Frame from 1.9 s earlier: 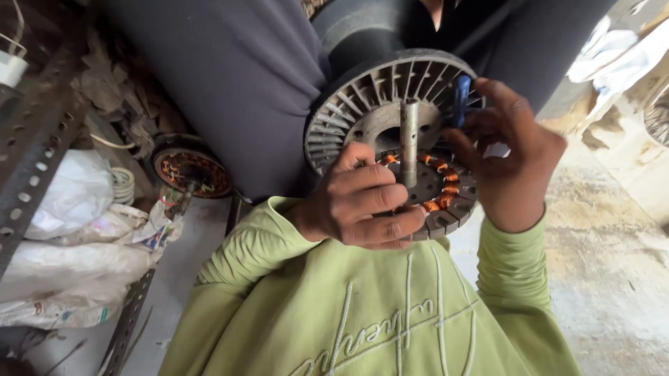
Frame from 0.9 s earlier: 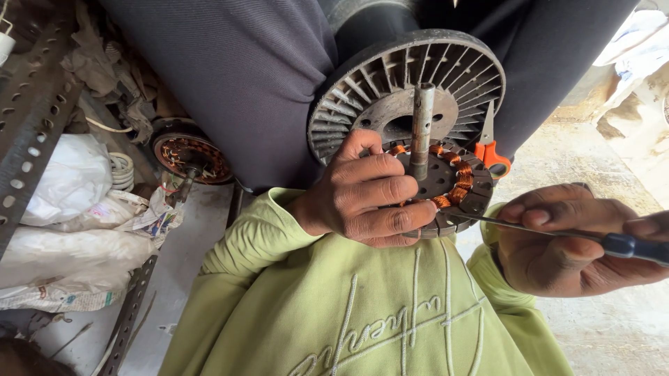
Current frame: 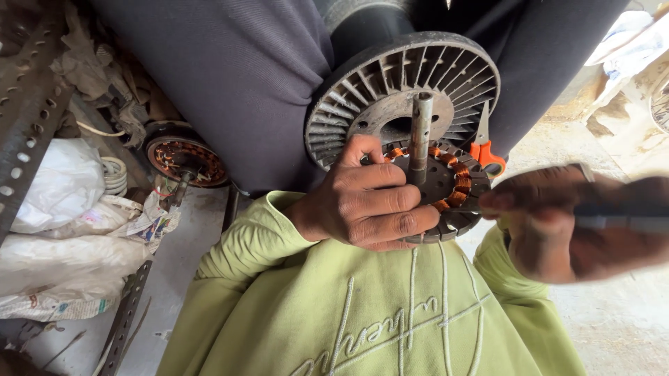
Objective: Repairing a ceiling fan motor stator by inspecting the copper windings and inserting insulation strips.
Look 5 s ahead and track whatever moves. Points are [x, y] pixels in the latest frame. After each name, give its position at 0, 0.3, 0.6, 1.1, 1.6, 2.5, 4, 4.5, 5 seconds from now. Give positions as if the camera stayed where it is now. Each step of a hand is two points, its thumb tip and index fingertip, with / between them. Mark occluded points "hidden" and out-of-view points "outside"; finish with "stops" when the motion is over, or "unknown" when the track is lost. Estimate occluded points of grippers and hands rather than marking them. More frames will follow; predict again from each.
fan stator with copper windings and shaft: [425, 189] [428, 188] [428, 188] [433, 186] [433, 191] [421, 157] [430, 210] [443, 214] [442, 192]
blue-handled screwdriver: [580, 217] [589, 199] [583, 203] [564, 297] [584, 236] [482, 102] stops
small white insulation strip: hidden hidden hidden hidden hidden hidden [422, 263] [462, 221] [456, 214]
left hand: [430, 236]/[436, 216] [429, 237]/[437, 214] [430, 238]/[436, 212] [430, 224]/[438, 213] [427, 220]/[429, 216] [385, 244]/[361, 206] [420, 266]/[413, 255] [453, 260]/[454, 245] [442, 230]/[449, 208]
right hand: [563, 207]/[658, 167] [595, 199]/[664, 159] [596, 206]/[633, 181] [496, 243]/[473, 238] [562, 193]/[574, 171] [492, 169]/[504, 147] [415, 264]/[438, 270] [473, 220]/[487, 232] [474, 214]/[474, 220]

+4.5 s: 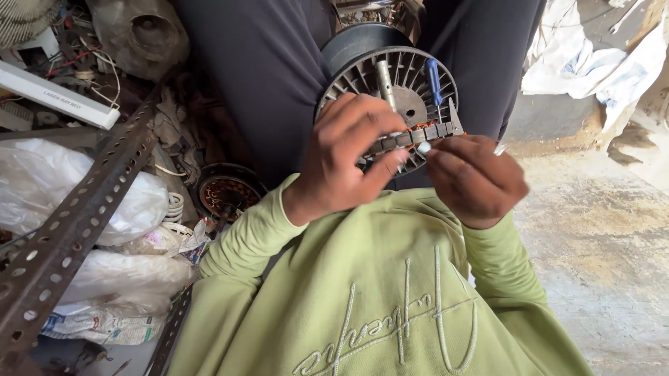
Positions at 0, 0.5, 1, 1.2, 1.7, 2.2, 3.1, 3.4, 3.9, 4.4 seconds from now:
fan stator with copper windings and shaft: [402, 139] [405, 134] [404, 131] [404, 129] [399, 132] [398, 135] [400, 162] [398, 159] [400, 146] [402, 140]
small white insulation strip: [423, 148] [418, 145] [414, 136] [413, 135] hidden hidden hidden hidden hidden hidden
left hand: [408, 154]/[398, 129] [401, 146]/[399, 121] [399, 142]/[393, 121] [396, 141]/[393, 120] [395, 144]/[392, 123] [397, 146]/[389, 127] [403, 183]/[391, 151] [404, 191]/[393, 155] [408, 183]/[400, 149] [404, 158]/[403, 134]
right hand: [434, 149]/[444, 148] [435, 146]/[431, 142] [433, 145]/[428, 135] [429, 146]/[428, 133] [421, 145]/[419, 136] [414, 153]/[414, 144] [410, 178]/[434, 175] [411, 178]/[436, 181] [420, 169]/[437, 176] [416, 146]/[416, 154]

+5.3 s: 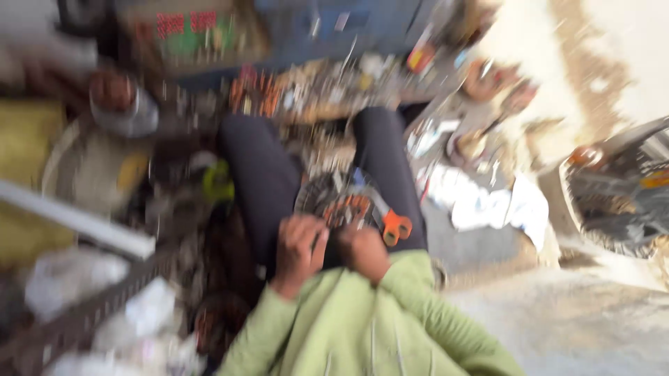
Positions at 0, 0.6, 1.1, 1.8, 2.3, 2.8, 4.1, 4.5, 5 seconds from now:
small white insulation strip: hidden [347, 234] [344, 237] [367, 216] [357, 216] [357, 220] [351, 212] hidden hidden
left hand: [326, 232]/[323, 227] [338, 233]/[334, 228] [342, 230]/[341, 234] [347, 213]/[339, 198] [347, 217]/[343, 204] [353, 225]/[349, 215] [356, 210]/[340, 207] [355, 207]/[339, 201] [344, 217]/[338, 206]
right hand: [346, 251]/[346, 243] [351, 241]/[352, 232] [346, 241]/[354, 235] [379, 223]/[378, 218] [371, 219]/[363, 215] [371, 219]/[361, 218] [361, 208]/[350, 209] [360, 210]/[349, 210] [359, 213]/[346, 209]

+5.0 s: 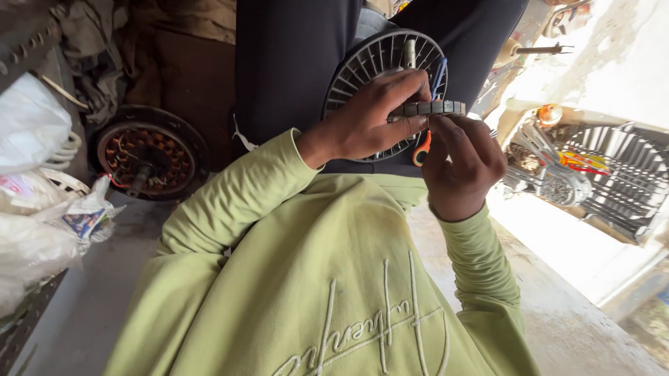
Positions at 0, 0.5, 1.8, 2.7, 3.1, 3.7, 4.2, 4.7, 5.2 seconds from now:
fan stator with copper windings and shaft: [424, 109] [432, 127] [441, 118] [464, 115] [464, 115] [464, 115] [464, 115] [429, 118] [449, 106]
small white insulation strip: hidden hidden hidden hidden hidden [391, 157] [433, 149] [437, 145] [461, 129]
left hand: [428, 124]/[420, 101] [436, 142]/[430, 118] [446, 141]/[444, 106] [416, 114]/[418, 93] [404, 151]/[399, 141] [387, 146]/[374, 155] [448, 135]/[458, 112] [430, 120]/[449, 79] [448, 113]/[456, 71]
right hand: [440, 126]/[435, 114] [439, 139]/[456, 140] [442, 136]/[455, 148] [405, 150]/[413, 139] [392, 153]/[397, 143] [398, 165]/[411, 154] [429, 160]/[445, 149] [434, 153]/[442, 149] [464, 139]/[472, 136]

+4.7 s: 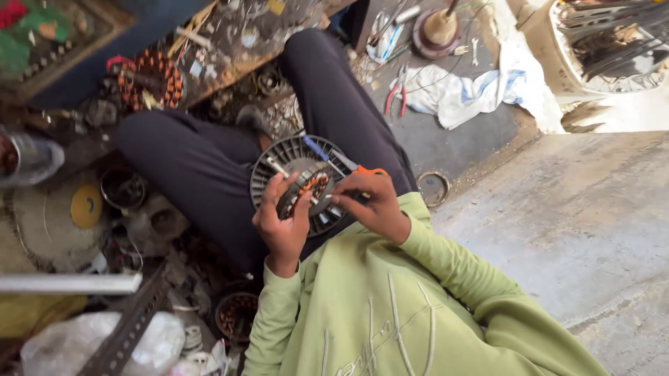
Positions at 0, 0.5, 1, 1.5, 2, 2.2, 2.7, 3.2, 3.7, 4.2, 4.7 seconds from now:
fan stator with copper windings and shaft: [302, 192] [300, 180] [302, 182] [299, 182] [298, 183] [296, 184] [297, 183] [297, 189] [291, 206] [297, 191] [340, 196]
small white insulation strip: [329, 196] [323, 182] [312, 185] [310, 184] [309, 185] [305, 186] hidden hidden hidden hidden hidden
left hand: [306, 190]/[281, 172] [295, 189]/[280, 165] [300, 192]/[294, 183] [302, 193]/[293, 190] [302, 193]/[293, 190] [302, 192]/[292, 190] [302, 190]/[295, 185] [301, 194]/[293, 183] [300, 214]/[291, 205] [305, 216]/[289, 203] [335, 221]/[321, 206]
right hand: [334, 201]/[335, 195] [335, 182]/[330, 181] [330, 183]/[315, 184] [323, 182]/[314, 183] [323, 180]/[312, 182] [320, 184]/[307, 183] [316, 184]/[303, 184] [320, 187]/[304, 186] [310, 202]/[305, 197] [326, 187]/[327, 181] [358, 190]/[362, 185]

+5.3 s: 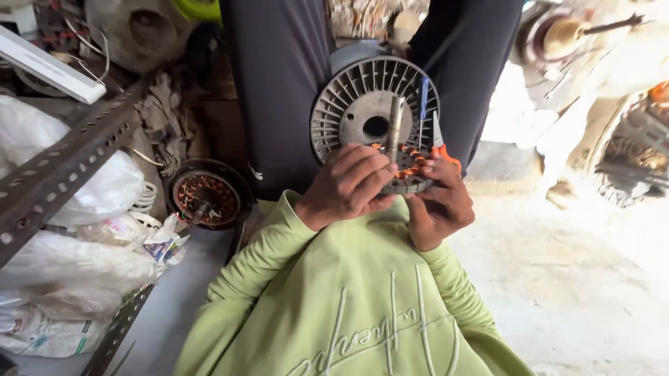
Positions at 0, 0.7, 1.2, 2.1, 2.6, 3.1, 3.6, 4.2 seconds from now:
fan stator with copper windings and shaft: [398, 169] [399, 155] [396, 149] [362, 157] stops
orange-handled scissors: [439, 146] [439, 146] [439, 146] [413, 141] [408, 141] [420, 141] [400, 161] [388, 163]
left hand: [395, 195]/[391, 166] [401, 186]/[398, 156] [394, 160]/[392, 136] [358, 172]/[355, 160] [355, 172]/[350, 164] [354, 173]/[354, 166] [361, 176]/[363, 169] [360, 175]/[351, 171]
right hand: [403, 187]/[420, 190] [411, 179]/[422, 183] [415, 148]/[406, 151] [410, 168]/[420, 147] [408, 164]/[419, 143] [420, 166]/[431, 144] [391, 184]/[402, 154] [375, 178]/[383, 159]

